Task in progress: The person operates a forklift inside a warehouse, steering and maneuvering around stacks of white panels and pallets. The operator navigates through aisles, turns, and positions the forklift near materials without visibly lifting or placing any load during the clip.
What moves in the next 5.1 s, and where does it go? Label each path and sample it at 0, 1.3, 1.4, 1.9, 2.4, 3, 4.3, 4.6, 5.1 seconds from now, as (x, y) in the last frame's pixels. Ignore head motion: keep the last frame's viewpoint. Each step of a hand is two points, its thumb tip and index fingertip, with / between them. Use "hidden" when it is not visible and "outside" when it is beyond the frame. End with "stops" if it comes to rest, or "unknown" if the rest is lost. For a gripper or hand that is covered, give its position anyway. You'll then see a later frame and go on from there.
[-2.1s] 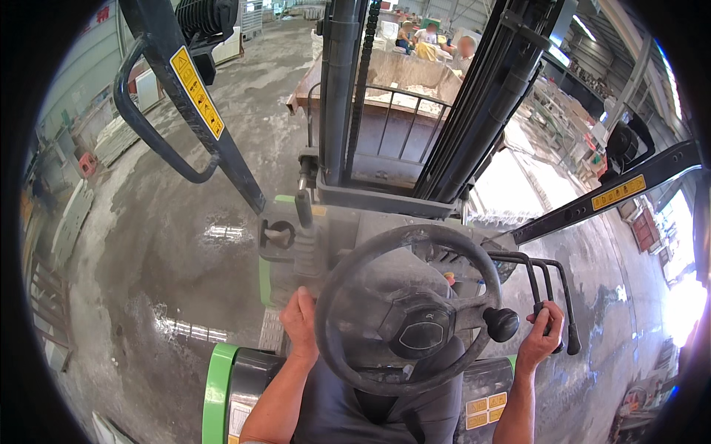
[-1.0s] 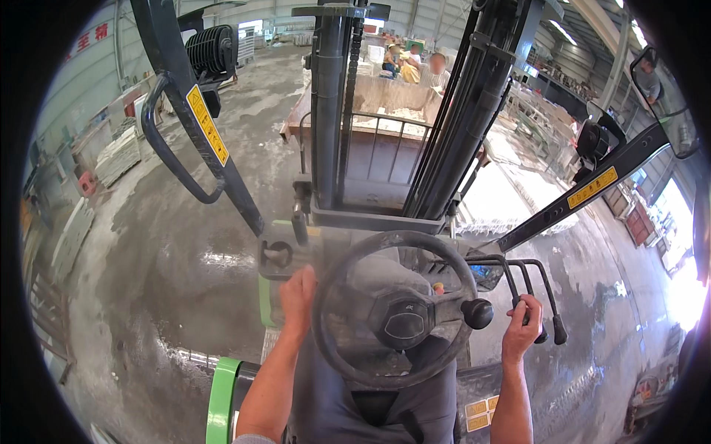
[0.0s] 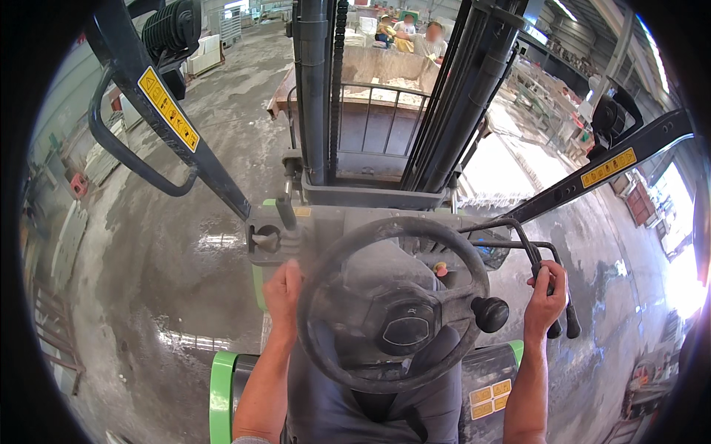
black steering wheel with knob: (394, 305) (394, 305) (394, 305) (394, 305) (394, 305) (394, 305) (388, 294) (386, 345) (382, 381)
short black hydraulic lever: (541, 277) (516, 303) stops
medium-length black hydraulic lever: (552, 323) (535, 310) (534, 308) (543, 248) (553, 245) (560, 310) (561, 392) stops
green and black forklift: (367, 228) (379, 223) (379, 223) (377, 215) (379, 220) (373, 234) (373, 226) (372, 254) (371, 271)
left hand: (291, 262)/(298, 280) (270, 245)/(279, 257) (269, 244)/(275, 259) (265, 242)/(273, 257) (266, 253)/(276, 267) (311, 284)/(320, 292) (282, 276)/(296, 284) (274, 315)/(289, 321) (259, 356)/(273, 356)
right hand: (544, 270)/(543, 264) (529, 327)/(541, 316) (542, 327)/(556, 317) (554, 250)/(546, 246) (559, 236)/(550, 233) (562, 312)/(569, 301) (461, 288)/(464, 287) (467, 344)/(470, 342) (473, 396)/(478, 398)

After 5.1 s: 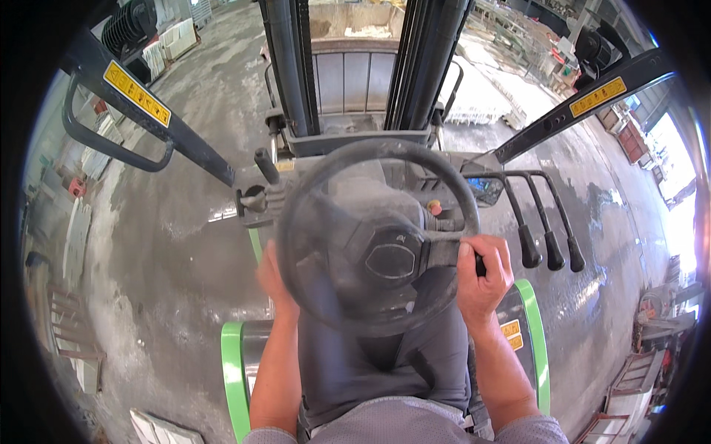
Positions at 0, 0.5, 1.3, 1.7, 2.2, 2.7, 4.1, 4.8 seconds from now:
black steering wheel with knob: (380, 238) (367, 281) (391, 349) (391, 349) outside (422, 430) outside outside
short black hydraulic lever: (529, 246) (529, 246) (544, 358) (555, 383) (567, 437) stops
green and black forklift: (364, 178) (351, 201) (380, 255) (387, 304) (407, 381) (406, 340) (418, 421) (414, 399)
left hand: (273, 246)/(285, 251) (256, 285)/(272, 288) (277, 373)/(281, 365) (288, 422)/(294, 414) outside outside outside outside
right hand: (464, 245)/(468, 242) (461, 312)/(462, 309) (545, 379)/(552, 363) (554, 414)/(562, 399) outside outside outside outside

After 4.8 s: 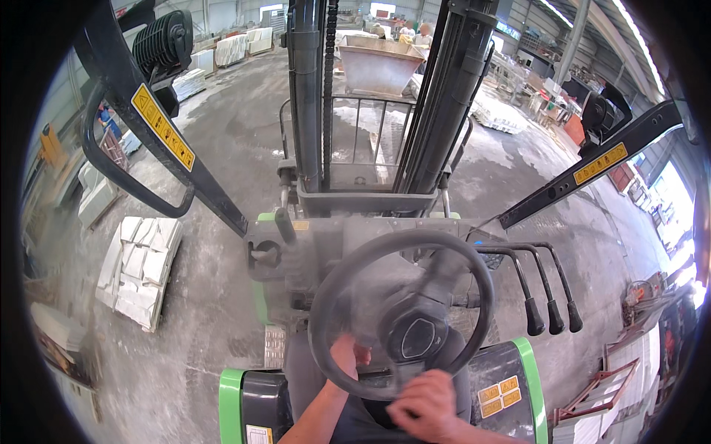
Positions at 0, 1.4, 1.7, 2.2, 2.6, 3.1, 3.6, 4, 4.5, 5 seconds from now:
black steering wheel with knob: (402, 316) (385, 263) (387, 273) (363, 229) (350, 210) (334, 191) (354, 172) (366, 174) (371, 180) (388, 188)
green and black forklift: (369, 239) (388, 204) (378, 207) (351, 160) (343, 140) (306, 138) (307, 150) (314, 163) (327, 177) (342, 198)
left hand: (346, 333)/(359, 338) (362, 295)/(367, 303) (364, 301)/(370, 307) (283, 236)/(300, 239) (272, 194)/(281, 197) (270, 176)/(273, 188) (301, 178)/(306, 188) (317, 188)/(322, 196) (324, 197)/(329, 206) (346, 218)/(350, 225)
right hand: (393, 402)/(400, 399) (315, 242)/(323, 237) (374, 342)/(381, 337) (413, 171)/(418, 171) (378, 130)/(381, 130) (356, 120)/(359, 119) (389, 150)/(391, 150) (342, 172)/(342, 171) (404, 202)/(402, 198) (405, 136)/(402, 134)

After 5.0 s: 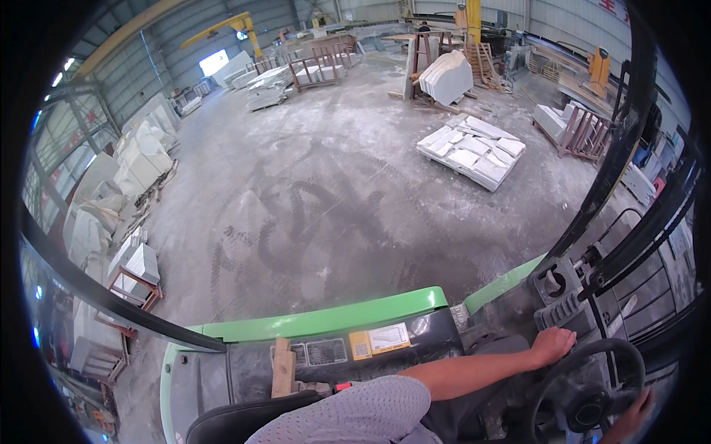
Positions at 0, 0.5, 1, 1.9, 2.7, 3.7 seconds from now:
black steering wheel with knob: (587, 400) outside outside outside outside hidden
green and black forklift: (594, 327) (535, 370) (389, 436) outside outside hidden
left hand: (574, 335)/(564, 343) (513, 373)/(504, 379) (361, 432)/(362, 429) (178, 440)/(186, 442) outside unknown
right hand: (646, 391)/(648, 389) (467, 421)/(480, 419) unknown

